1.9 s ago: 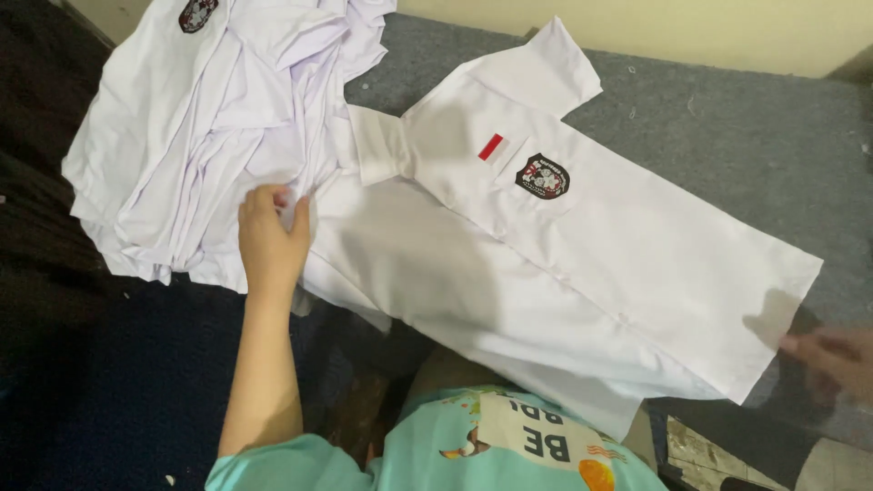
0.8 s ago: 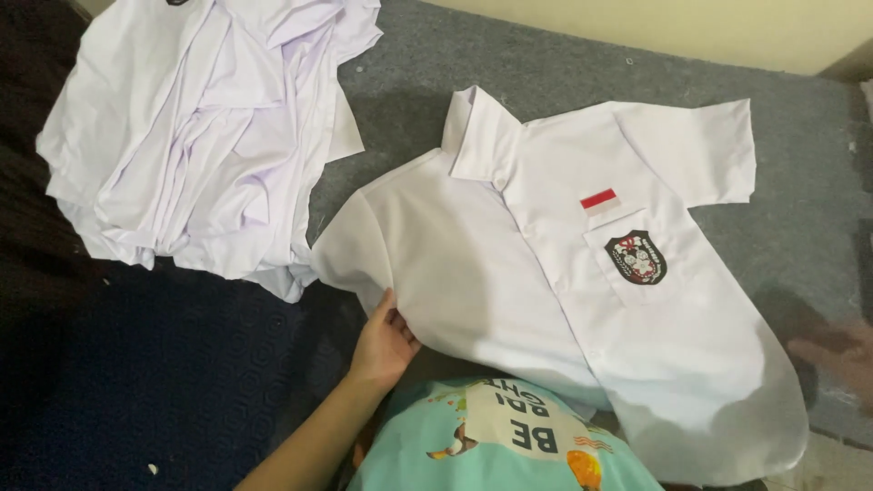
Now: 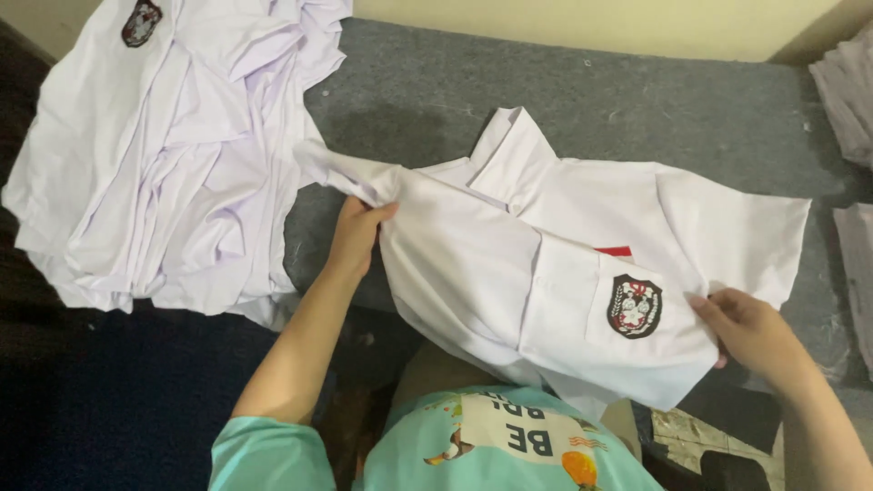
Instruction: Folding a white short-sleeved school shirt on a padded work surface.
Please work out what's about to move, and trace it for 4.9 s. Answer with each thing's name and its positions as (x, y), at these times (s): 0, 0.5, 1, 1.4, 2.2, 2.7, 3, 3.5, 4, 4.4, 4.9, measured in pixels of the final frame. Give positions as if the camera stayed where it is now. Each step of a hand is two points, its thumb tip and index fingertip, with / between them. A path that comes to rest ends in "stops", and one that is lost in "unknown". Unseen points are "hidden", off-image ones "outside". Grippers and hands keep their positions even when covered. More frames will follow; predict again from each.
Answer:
white short-sleeved school shirt: (543, 280) (501, 283) (501, 281) (524, 240) (521, 241) (524, 242) stops
left hand: (395, 206)/(387, 186) (319, 182)/(291, 209) (396, 161)/(400, 162) (429, 89)/(420, 69) (342, 150)/(345, 154) (326, 155)/(339, 152) (333, 144)/(344, 160) (339, 141)/(338, 128) (345, 190)/(338, 137) (373, 135)/(352, 101) (391, 143)/(385, 119)
right hand: (691, 299)/(696, 328) (703, 283)/(709, 310) (655, 196)/(680, 213) (713, 136)/(749, 155) (793, 255)/(806, 255) (783, 291)/(790, 294) (792, 264)/(779, 295) (773, 245)/(773, 223) (752, 285)/(802, 232) (769, 226)/(804, 216) (696, 205)/(704, 185)

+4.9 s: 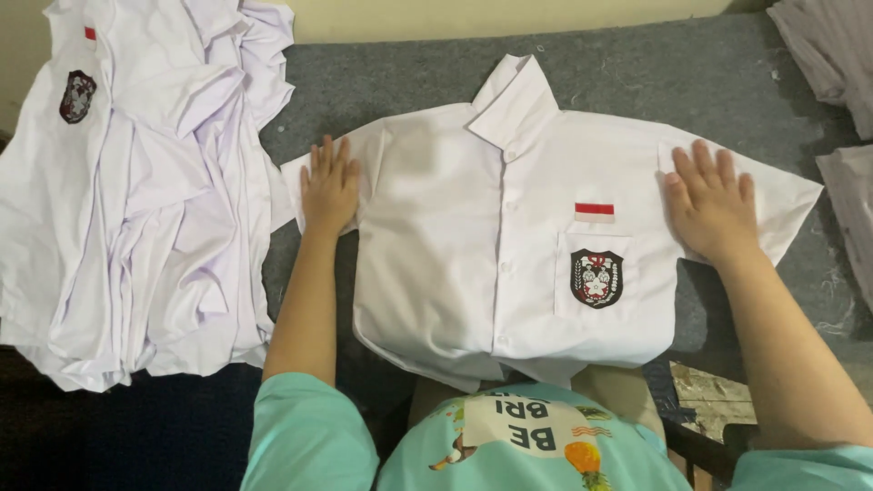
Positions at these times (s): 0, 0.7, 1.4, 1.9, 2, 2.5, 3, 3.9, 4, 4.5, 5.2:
white short-sleeved school shirt: (510, 245) (514, 248) (533, 260) (527, 266) (527, 266) (526, 246) stops
left hand: (355, 164)/(345, 139) (367, 287)/(355, 306) (385, 335)/(370, 358) (456, 185)/(443, 186) (490, 163)/(467, 163) (534, 132)/(542, 122) (497, 116)/(485, 110) (502, 121)/(495, 100) (506, 139)/(494, 100) (506, 137)/(489, 107) (502, 127)/(488, 109)
right hand: (673, 174)/(679, 150) (661, 296)/(687, 320) (710, 318)/(721, 300) (576, 206)/(579, 190) (539, 178)/(535, 161) (538, 123)/(522, 118) (525, 147)/(543, 146) (546, 130)/(549, 127) (549, 123)/(547, 122) (531, 148)/(551, 127) (539, 153)/(551, 132)

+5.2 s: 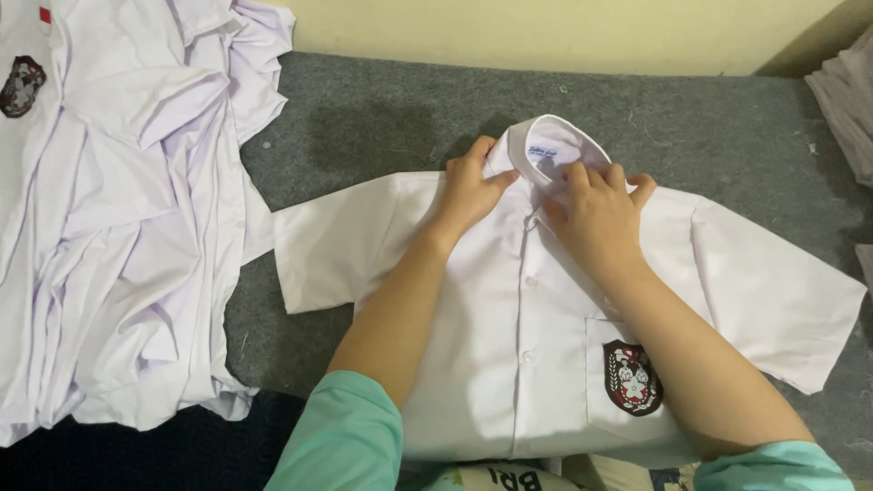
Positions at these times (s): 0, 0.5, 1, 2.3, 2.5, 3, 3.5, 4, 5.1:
left hand: (517, 175)/(503, 153) (515, 176)/(502, 156) (513, 177)/(501, 159) (521, 155)/(506, 124) (498, 163)/(519, 122) (502, 160)/(512, 138) (502, 148)/(499, 146) (499, 148)/(490, 159) (521, 168)/(529, 153)
right hand: (554, 206)/(570, 185) (548, 203)/(553, 201) (548, 209)/(545, 201) (498, 231)/(507, 213) (551, 188)/(555, 173) (593, 165)/(591, 151) (591, 166)/(587, 158) (582, 176)/(568, 177) (559, 193)/(564, 188)

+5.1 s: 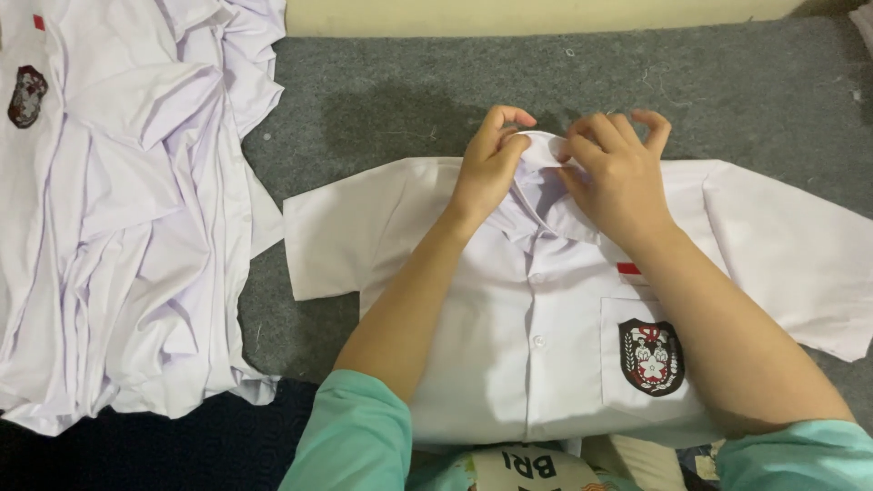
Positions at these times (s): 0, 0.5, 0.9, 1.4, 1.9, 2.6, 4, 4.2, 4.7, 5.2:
left hand: (524, 144)/(533, 127) (511, 141)/(505, 134) (510, 155)/(512, 163) (508, 129)/(506, 134) (496, 137)/(500, 143) (521, 137)/(521, 156) (516, 129)/(517, 129) (513, 126)/(506, 117) (527, 155)/(536, 125) (571, 166)/(559, 171)
right hand: (567, 168)/(571, 163) (569, 154)/(571, 157) (585, 141)/(576, 149) (529, 207)/(525, 203) (511, 228)/(505, 224) (571, 153)/(570, 150) (527, 205)/(545, 197) (531, 204)/(551, 206) (535, 192)/(552, 178) (590, 174)/(592, 171)

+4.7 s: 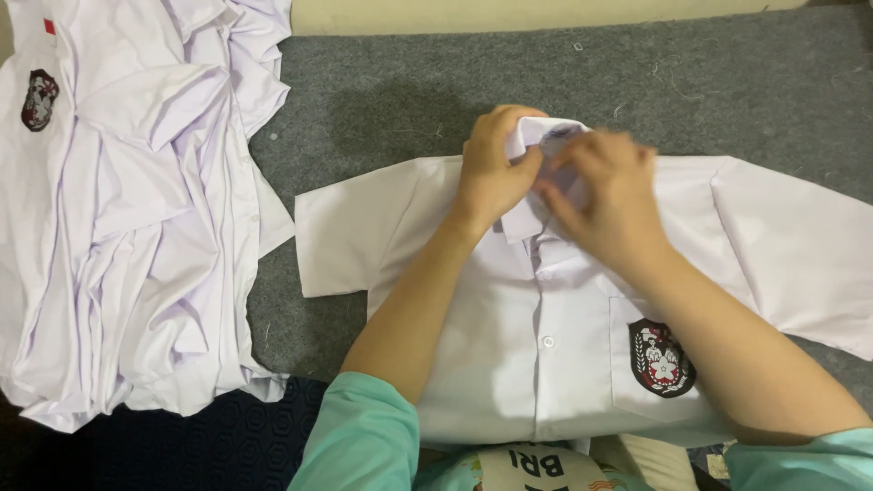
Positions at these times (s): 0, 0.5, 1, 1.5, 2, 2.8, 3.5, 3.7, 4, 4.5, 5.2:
left hand: (533, 149)/(542, 119) (577, 160)/(565, 165) (557, 132)/(541, 151) (518, 119)/(525, 152) (556, 150)/(544, 190) (579, 149)/(581, 153) (590, 176)/(563, 122) (590, 187)/(563, 125) (572, 139)/(562, 123) (550, 133)/(550, 115) (504, 127)/(477, 158)
right hand: (541, 187)/(558, 173) (597, 167)/(599, 165) (573, 180)/(554, 180) (568, 177)/(550, 186) (581, 151)/(568, 165) (603, 128)/(590, 140) (596, 132)/(575, 134) (588, 137)/(571, 135) (580, 153)/(561, 150) (568, 151)/(577, 152) (638, 108)/(667, 160)

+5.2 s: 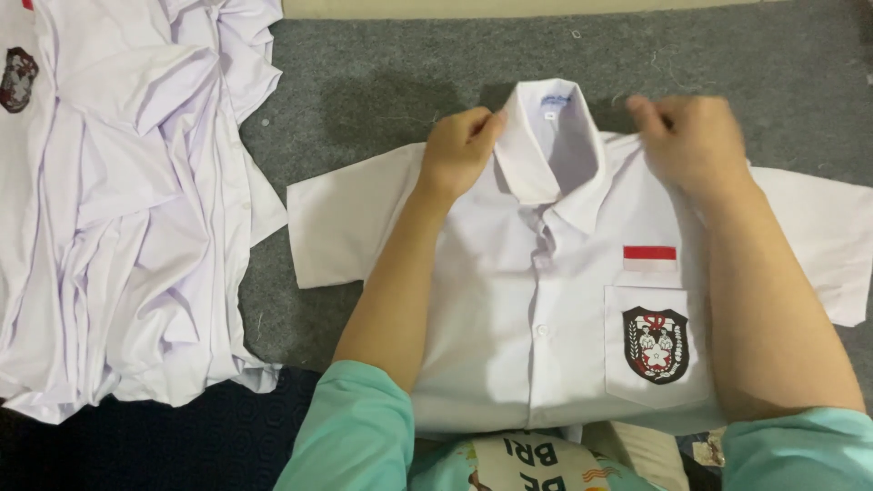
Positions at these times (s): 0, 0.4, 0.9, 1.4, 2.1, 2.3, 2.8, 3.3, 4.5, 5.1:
left hand: (501, 116)/(473, 147) (496, 93)/(476, 137) (552, 132)/(518, 101) (516, 127)/(544, 108) (533, 130)/(551, 115) (541, 124)/(559, 103) (536, 121)/(541, 130) (540, 135)/(548, 120) (534, 116)/(530, 124) (508, 103)/(501, 126)
right hand: (634, 98)/(662, 151) (678, 70)/(696, 108) (584, 130)/(594, 122) (620, 113)/(632, 120) (598, 125)/(604, 128) (606, 114)/(613, 120) (619, 112)/(607, 137) (608, 115)/(606, 120) (608, 102)/(611, 137) (617, 129)/(678, 150)

